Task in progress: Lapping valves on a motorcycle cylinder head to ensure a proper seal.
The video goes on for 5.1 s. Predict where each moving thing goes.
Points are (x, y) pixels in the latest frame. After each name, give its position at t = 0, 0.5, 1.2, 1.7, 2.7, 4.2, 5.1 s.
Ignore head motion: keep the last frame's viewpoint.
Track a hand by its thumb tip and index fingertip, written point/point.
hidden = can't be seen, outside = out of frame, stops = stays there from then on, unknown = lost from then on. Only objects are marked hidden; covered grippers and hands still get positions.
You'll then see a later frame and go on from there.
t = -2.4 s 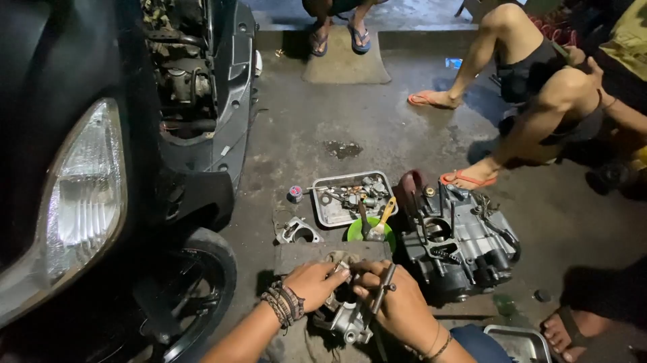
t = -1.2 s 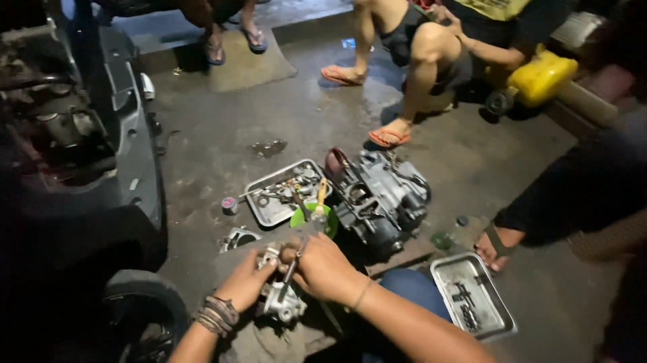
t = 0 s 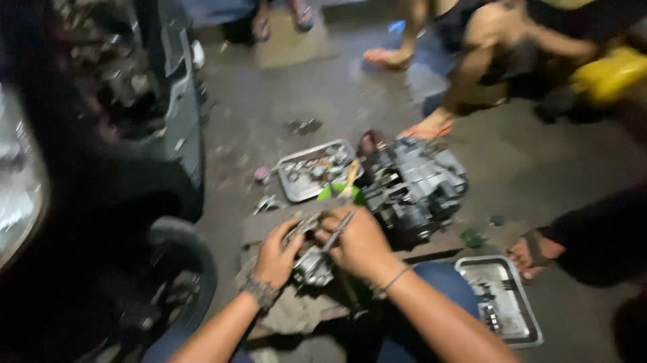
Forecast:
silver cylinder head: (311, 256) (313, 256) (299, 256) (296, 257) (303, 253) stops
metal T-handle tool: (338, 232) (357, 228) (336, 246) (332, 243) (335, 247) (339, 238) (341, 239)
left hand: (301, 234)/(299, 222) (303, 247)/(306, 219) (289, 240)/(301, 218) (285, 236)/(303, 216) (297, 226)/(310, 219) (298, 221)/(309, 213) (301, 226)/(311, 216)
right hand: (315, 233)/(328, 237) (322, 229)/(332, 235) (311, 241)/(320, 241) (304, 245)/(312, 242) (312, 246)/(321, 246) (310, 236)/(320, 238) (313, 237)/(318, 235)

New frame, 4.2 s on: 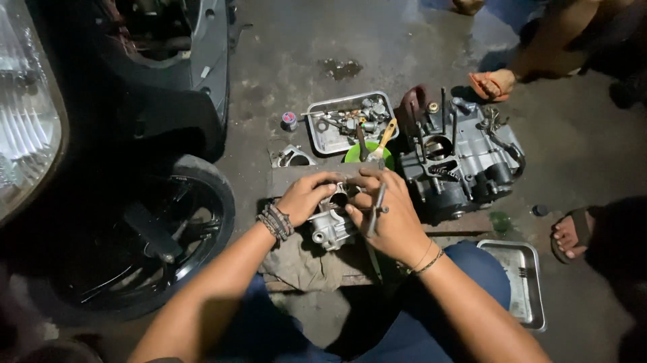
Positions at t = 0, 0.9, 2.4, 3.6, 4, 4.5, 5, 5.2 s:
metal T-handle tool: (376, 209) (378, 210) (391, 206) (386, 207) (385, 212) (384, 214) (388, 211) (388, 207)
left hand: (330, 185)/(341, 178) (333, 190)/(343, 181) (340, 187)/(344, 184) stops

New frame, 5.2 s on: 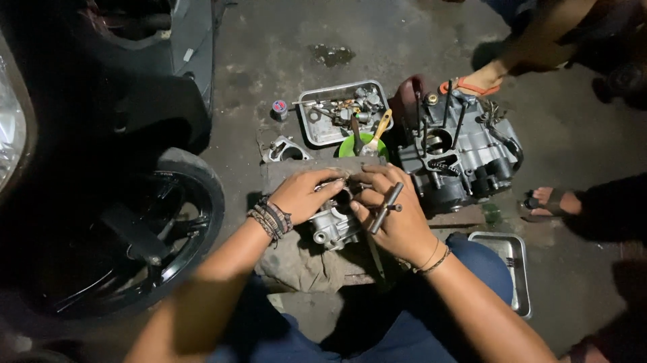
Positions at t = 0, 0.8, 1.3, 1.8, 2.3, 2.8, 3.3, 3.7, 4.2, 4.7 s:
silver cylinder head: (335, 217) (335, 220) (336, 219) (333, 217) (331, 222) (322, 230) (322, 225) (323, 217) stops
metal T-handle tool: (386, 208) (391, 216) (389, 210) (387, 209) (390, 218) (369, 231) (370, 229) (369, 230) (373, 218) (377, 219)
left hand: (339, 185)/(340, 178) (341, 185)/(343, 181) (341, 184)/(341, 180) (338, 182)/(341, 179) (330, 192)/(334, 181) (327, 204)/(335, 187) (329, 200)/(333, 184) (329, 189)/(333, 179) stops
right hand: (351, 202)/(358, 204) (350, 206)/(356, 207) (350, 200)/(358, 207) (351, 204)/(356, 205) (351, 206)/(358, 207) (340, 217)/(351, 216) (339, 213)/(349, 209) (336, 213)/(348, 209) (341, 210)/(347, 209) (343, 206)/(347, 203)

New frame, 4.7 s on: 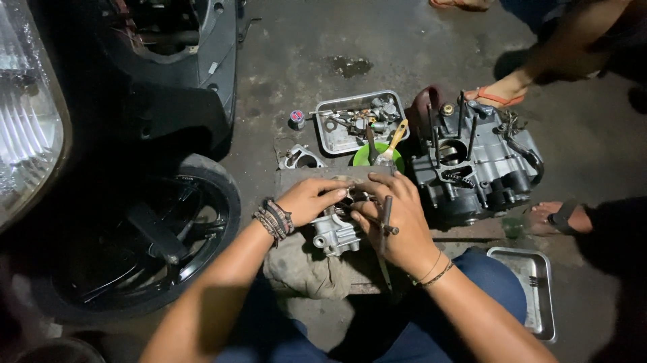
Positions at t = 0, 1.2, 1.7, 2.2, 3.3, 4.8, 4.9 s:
metal T-handle tool: (386, 226) (381, 224) (379, 232) (385, 222) (386, 212) stops
left hand: (343, 193)/(350, 185) (340, 205)/(347, 192) (341, 207)/(348, 192) (346, 210)/(351, 194) (351, 197)/(350, 188) stops

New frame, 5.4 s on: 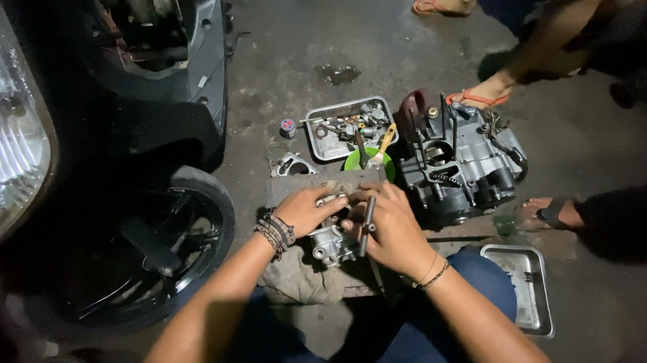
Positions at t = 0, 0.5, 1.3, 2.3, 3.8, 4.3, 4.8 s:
metal T-handle tool: (366, 226) (378, 214) (383, 211) (376, 213) (374, 214) (378, 216) (381, 228)
right hand: (346, 224)/(356, 223) (350, 212)/(357, 213) (356, 213)/(365, 213) (349, 215)/(361, 216) (346, 214)/(357, 218) (355, 211)/(362, 210) (349, 217)/(363, 222)

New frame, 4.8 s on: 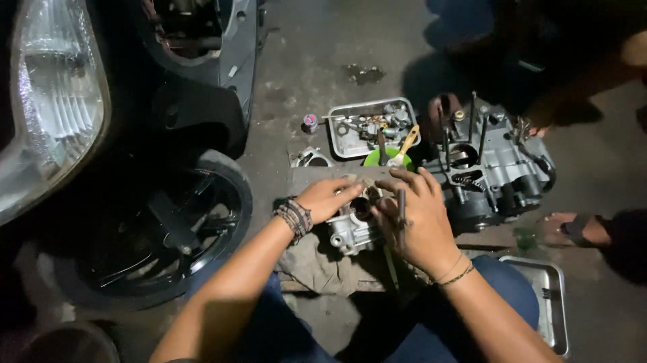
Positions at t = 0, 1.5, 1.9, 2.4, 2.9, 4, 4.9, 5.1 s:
metal T-handle tool: (401, 220) (389, 230) (389, 227) (397, 226) (390, 237) (392, 224) (385, 229) (392, 228)

